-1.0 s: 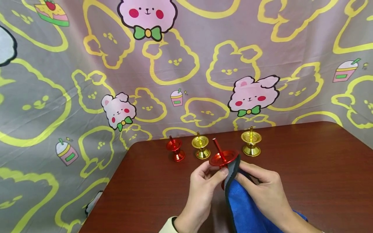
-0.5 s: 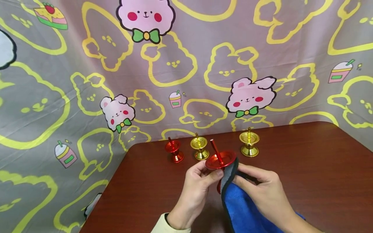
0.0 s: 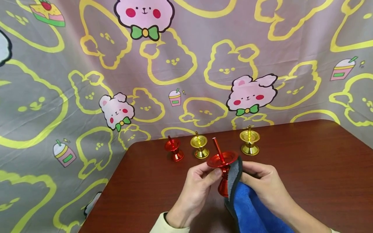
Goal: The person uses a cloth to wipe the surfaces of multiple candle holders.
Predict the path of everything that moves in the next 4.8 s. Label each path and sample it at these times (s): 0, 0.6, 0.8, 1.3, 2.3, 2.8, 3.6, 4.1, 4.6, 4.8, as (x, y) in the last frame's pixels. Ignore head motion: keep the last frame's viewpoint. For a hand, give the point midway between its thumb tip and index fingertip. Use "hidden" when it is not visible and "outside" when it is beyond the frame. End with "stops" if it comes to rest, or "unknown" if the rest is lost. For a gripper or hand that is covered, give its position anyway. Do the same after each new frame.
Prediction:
red metallic candle holder: (224, 166) (224, 162) (223, 163) (222, 163) (227, 166) (224, 153) (224, 145) stops
blue and gray cloth: (249, 206) (247, 206) (247, 206) (247, 205) (251, 204) (256, 199) (288, 199) (300, 202) stops
left hand: (225, 166) (224, 165) (223, 167) (221, 162) (229, 169) (227, 155) (226, 146) (226, 144) (235, 152) (246, 151)
right hand: (234, 168) (234, 166) (234, 167) (234, 167) (240, 165) (265, 161) (315, 164) (333, 169) (336, 170) (332, 170)

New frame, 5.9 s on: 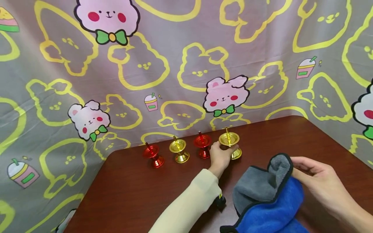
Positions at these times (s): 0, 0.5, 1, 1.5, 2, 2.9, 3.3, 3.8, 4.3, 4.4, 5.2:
gold metallic candle holder: (231, 144) (221, 162) (201, 184) (199, 188) (200, 190) (196, 189) (197, 193) (195, 196) (194, 193) (195, 192) (198, 181)
blue and gray cloth: (269, 199) (256, 200) (232, 213) (223, 217) (223, 222) (220, 212) (227, 208) (222, 210) (223, 210) (224, 211) (217, 220)
left hand: (234, 144) (227, 165) (208, 183) (206, 187) (207, 195) (203, 189) (201, 193) (197, 197) (200, 193) (201, 192) (201, 189)
right hand: (283, 163) (253, 158) (213, 175) (201, 183) (197, 186) (201, 183) (208, 184) (206, 187) (201, 186) (201, 186) (196, 183)

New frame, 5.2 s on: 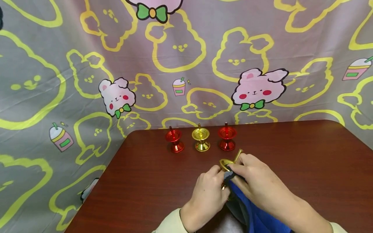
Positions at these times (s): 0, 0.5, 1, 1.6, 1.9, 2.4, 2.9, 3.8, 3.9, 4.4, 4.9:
gold metallic candle holder: (228, 172) (221, 170) (226, 175) (232, 187) (229, 184) (233, 190) (230, 189) (214, 183) (210, 174) (220, 161) (224, 164)
blue and gray cloth: (251, 212) (247, 206) (256, 204) (263, 204) (262, 202) (268, 205) (264, 205) (270, 182) (271, 180) (258, 186) (254, 184)
left hand: (230, 180) (227, 175) (233, 175) (237, 189) (236, 187) (239, 192) (236, 190) (218, 185) (215, 178) (222, 162) (227, 167)
right hand: (229, 173) (223, 170) (232, 164) (230, 161) (232, 168) (235, 181) (231, 176) unknown

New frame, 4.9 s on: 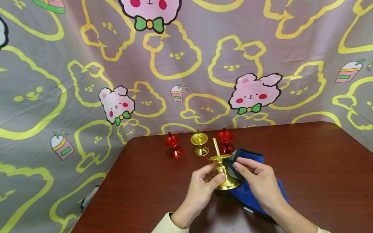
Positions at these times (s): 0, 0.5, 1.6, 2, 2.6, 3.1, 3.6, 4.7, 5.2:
gold metallic candle holder: (222, 167) (220, 167) (212, 158) (214, 160) (219, 160) (225, 161) (218, 158) (221, 162) (218, 161)
blue and gray cloth: (252, 186) (248, 183) (255, 183) (251, 185) (246, 188) (244, 191) (243, 192) (247, 195) (242, 196)
left hand: (225, 170) (222, 170) (214, 163) (217, 164) (217, 163) (224, 166) (217, 161) (219, 162) (215, 163)
right hand: (234, 161) (229, 170) (226, 180) (223, 167) (226, 166) (232, 165) (226, 171) (221, 170) (227, 171)

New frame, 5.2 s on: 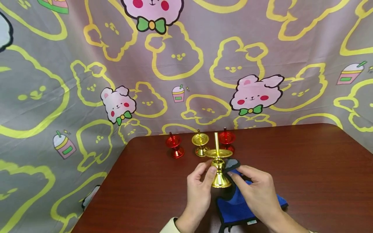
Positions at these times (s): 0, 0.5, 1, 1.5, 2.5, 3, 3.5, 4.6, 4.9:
left hand: (216, 163) (211, 159) (215, 162) (217, 163) (224, 170) (219, 167) (216, 166) stops
right hand: (227, 172) (228, 178) (226, 178) (229, 177) (226, 165) (226, 162) (221, 168) (229, 174) (227, 176)

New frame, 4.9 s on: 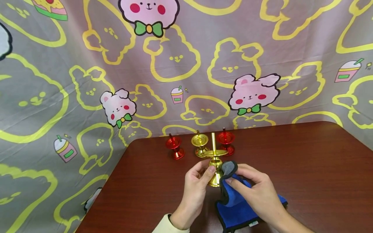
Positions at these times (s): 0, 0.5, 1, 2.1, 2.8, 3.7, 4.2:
gold metallic candle holder: (215, 162) (212, 159) (215, 162) (215, 160) (208, 156) (217, 158) (215, 158)
left hand: (216, 164) (213, 163) (219, 166) (215, 162) (210, 158) (218, 161) (217, 161)
right hand: (225, 174) (220, 174) (220, 166) (220, 170) (233, 178) (226, 170) (224, 171)

